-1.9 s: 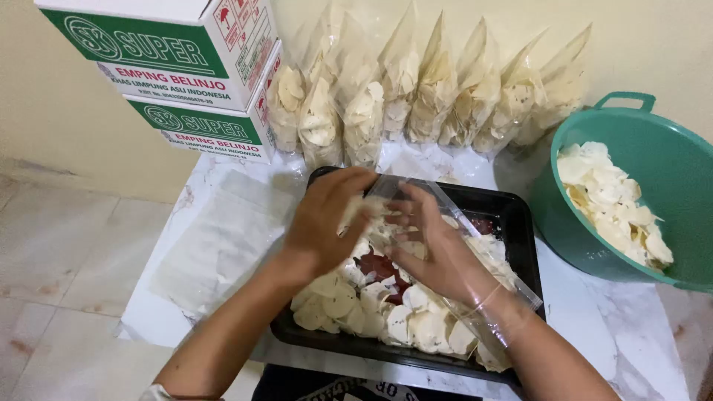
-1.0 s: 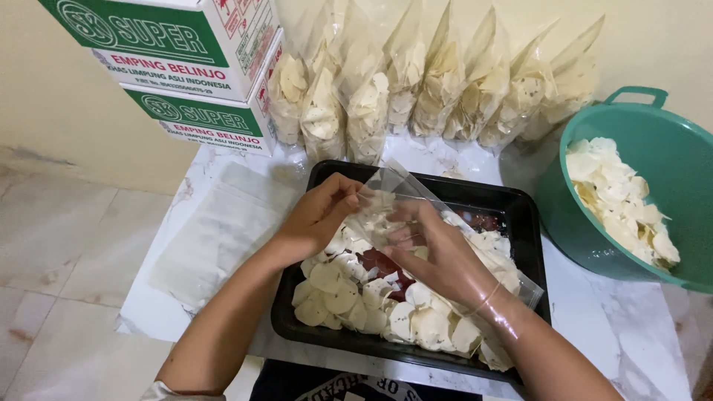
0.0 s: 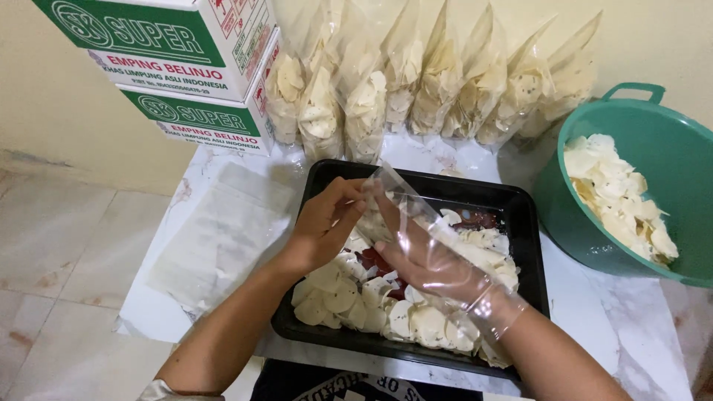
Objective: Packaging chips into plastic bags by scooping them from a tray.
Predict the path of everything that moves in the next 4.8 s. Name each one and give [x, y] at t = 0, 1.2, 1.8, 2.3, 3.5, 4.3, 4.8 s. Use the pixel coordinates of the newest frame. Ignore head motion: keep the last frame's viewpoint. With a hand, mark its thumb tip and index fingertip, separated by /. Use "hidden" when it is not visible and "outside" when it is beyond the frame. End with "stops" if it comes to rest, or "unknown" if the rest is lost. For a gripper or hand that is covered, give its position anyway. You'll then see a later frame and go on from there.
clear plastic bag: [432, 245] [443, 246] [441, 247] [439, 253] [438, 252] [404, 227] [390, 204]
left hand: [361, 203]/[362, 202] [357, 201]/[371, 194] [361, 203]/[374, 202] [360, 210]/[367, 215] [355, 216]/[362, 210] [365, 289]/[385, 179] [390, 257]/[366, 149]
right hand: [384, 249]/[372, 216] [381, 232]/[372, 215] [379, 235]/[368, 231] [373, 240]/[360, 234] [379, 239]/[366, 203] [458, 241]/[421, 206] [455, 351]/[443, 248]

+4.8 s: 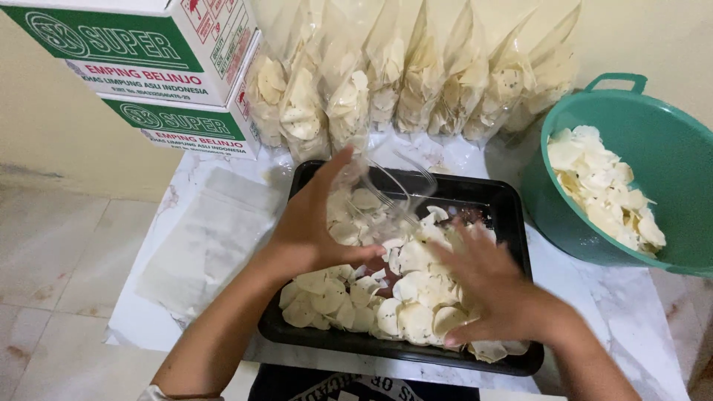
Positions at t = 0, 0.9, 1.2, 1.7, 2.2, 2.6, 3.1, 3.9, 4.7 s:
clear plastic bag: [373, 203] [372, 203] [380, 215] [393, 222] [364, 208] [368, 205] [366, 205] [373, 208] [379, 218]
handful of pale chips: hidden [443, 221] [489, 190] [474, 204] hidden hidden hidden hidden hidden
handful of pale chips: hidden hidden hidden hidden hidden hidden [421, 217] [474, 167] [459, 184]
left hand: [376, 255]/[347, 149] [375, 261]/[352, 161] [382, 272]/[368, 177] [385, 285]/[383, 190] [371, 264]/[348, 168] [374, 263]/[357, 170] [369, 267]/[354, 168] [369, 270]/[356, 171] [374, 287]/[371, 181]
right hand: [447, 346]/[431, 244] [440, 233]/[433, 223] [486, 199]/[476, 210] [469, 197]/[472, 195] [414, 244]/[401, 219] [402, 266]/[377, 245] [410, 241]/[405, 219] [477, 178]/[471, 150] [454, 204]/[456, 187]

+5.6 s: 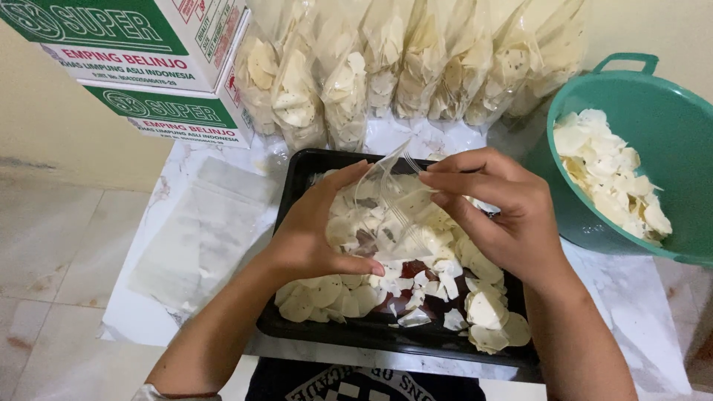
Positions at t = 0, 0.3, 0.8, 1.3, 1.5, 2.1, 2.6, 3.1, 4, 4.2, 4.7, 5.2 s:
clear plastic bag: [377, 208] [346, 199] [322, 201] [333, 196] [337, 195] [328, 189] [334, 187] [334, 187] [372, 206] stops
handful of pale chips: hidden hidden hidden hidden hidden hidden hidden hidden [503, 155] [454, 174] [444, 161] [384, 167]
left hand: [375, 277]/[363, 166] [367, 268]/[344, 145] [350, 241]/[310, 137] [367, 249]/[324, 139] [371, 249]/[330, 140] [368, 241]/[307, 139] [371, 235]/[303, 138] [373, 235]/[306, 140] [382, 260]/[357, 162] stops
right hand: [438, 201]/[425, 181] [457, 185]/[455, 145] [434, 269]/[381, 238] [421, 225]/[402, 222] [412, 248]/[382, 224] [392, 216]/[379, 192] [385, 237]/[375, 216] [375, 248]/[374, 214] [523, 168]/[525, 139] [466, 178]/[456, 163] [402, 183]/[407, 151] [372, 187]/[349, 151]

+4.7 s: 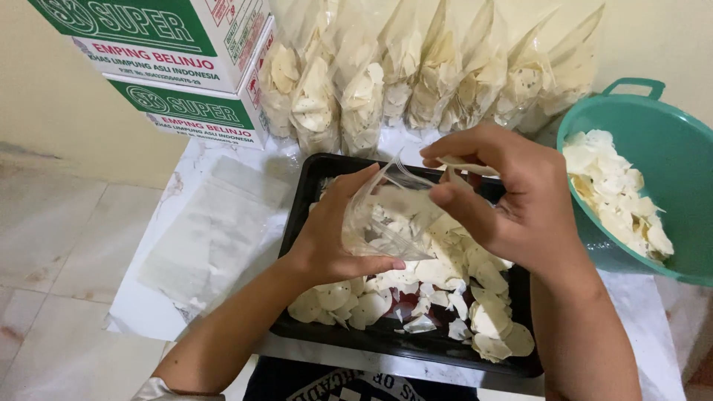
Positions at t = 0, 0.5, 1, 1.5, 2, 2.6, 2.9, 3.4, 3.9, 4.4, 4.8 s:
handful of pale chips: [466, 169] [411, 172] hidden hidden hidden hidden hidden hidden hidden hidden hidden
handful of pale chips: hidden hidden hidden hidden [440, 209] [492, 149] [448, 166] [450, 163] hidden hidden hidden
right hand: [424, 188]/[429, 158] [402, 189]/[377, 155] [405, 189]/[379, 146] [424, 290]/[407, 203] [448, 217]/[447, 207] [494, 156]/[500, 141] [449, 175]/[455, 158] [434, 183]/[435, 163] [449, 172]/[450, 158] [389, 292]/[367, 218] [422, 243]/[401, 210]

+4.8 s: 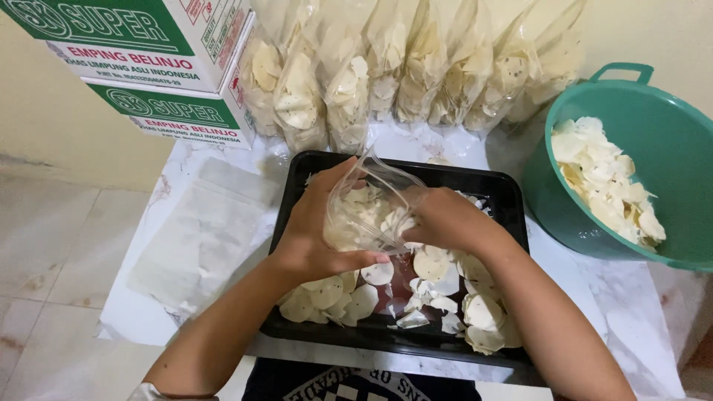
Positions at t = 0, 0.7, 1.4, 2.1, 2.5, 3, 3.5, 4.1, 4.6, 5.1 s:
clear plastic bag: [371, 206] [372, 205] [369, 211] [373, 209] [371, 205] [372, 207] [370, 210] [372, 209] [335, 214] [311, 212]
handful of pale chips: hidden [414, 192] [401, 177] hidden hidden hidden hidden hidden hidden hidden
handful of pale chips: hidden hidden hidden hidden hidden [431, 146] [411, 160] hidden hidden hidden
left hand: [381, 262]/[355, 164] [382, 262]/[355, 164] [384, 264]/[358, 166] [386, 265]/[360, 167] [387, 263]/[356, 162] [386, 262]/[354, 160] [385, 262]/[358, 164] [386, 262]/[359, 163] [358, 231]/[322, 130] [269, 205]/[307, 125]
right hand: [413, 239]/[392, 207] [414, 195]/[410, 193] [405, 160]/[396, 158] [408, 227]/[390, 201] [400, 207]/[391, 201] [427, 148]/[424, 132] [406, 168]/[410, 144] [399, 176]/[422, 138] [421, 192]/[415, 185] [408, 227]/[401, 210]

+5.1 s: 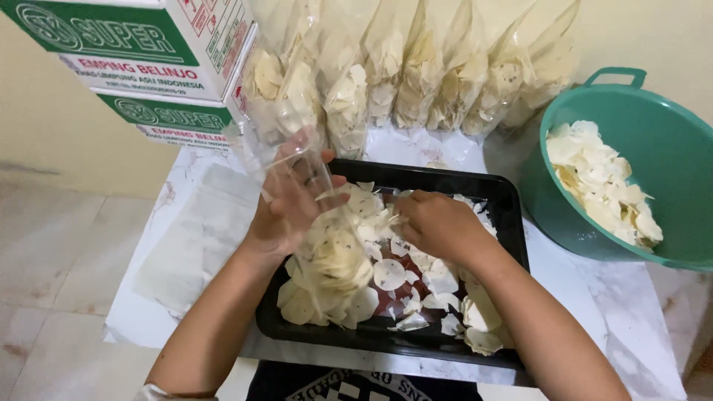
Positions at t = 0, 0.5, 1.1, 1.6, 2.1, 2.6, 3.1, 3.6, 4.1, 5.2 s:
clear plastic bag: [312, 212] [312, 226] [357, 206] [356, 205] [359, 206] [360, 207] [360, 207] [361, 210] [359, 210] [399, 175]
handful of pale chips: hidden [404, 195] [437, 158] [424, 158] [400, 145] [392, 138] [380, 153] [380, 136] hidden hidden
left hand: [270, 205]/[308, 128] [259, 235]/[316, 144] [368, 278]/[348, 160] [371, 268]/[351, 163] [370, 268]/[352, 163] [370, 270]/[353, 166] [368, 272]/[358, 168] [370, 273]/[357, 169] [369, 272]/[354, 164] [350, 191]/[361, 174]
right hand: [408, 228]/[401, 211] [417, 197]/[409, 201] [457, 159]/[441, 160] [420, 127]/[390, 122] [409, 117]/[373, 119] [409, 109]/[368, 95] [394, 130]/[364, 117] [391, 140]/[364, 124] [390, 152]/[367, 125] [437, 187]/[432, 179]

